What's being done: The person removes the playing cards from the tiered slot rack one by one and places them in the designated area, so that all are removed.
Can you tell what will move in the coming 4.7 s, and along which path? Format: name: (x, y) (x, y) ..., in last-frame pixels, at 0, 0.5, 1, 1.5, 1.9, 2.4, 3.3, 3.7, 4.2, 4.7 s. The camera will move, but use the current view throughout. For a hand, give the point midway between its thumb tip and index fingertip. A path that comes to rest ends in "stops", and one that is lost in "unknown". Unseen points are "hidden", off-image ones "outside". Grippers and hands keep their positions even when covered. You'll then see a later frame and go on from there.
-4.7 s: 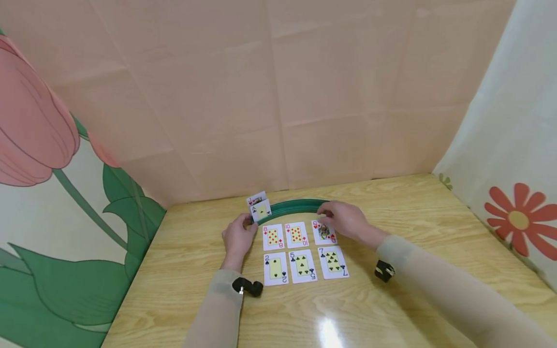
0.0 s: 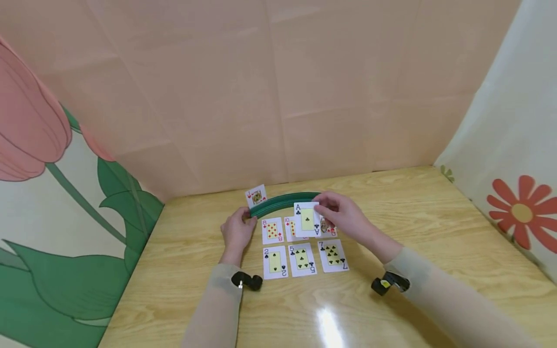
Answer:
ace of clubs playing card: hidden (330, 227) (348, 233) (362, 242) (368, 246) (368, 249) stops

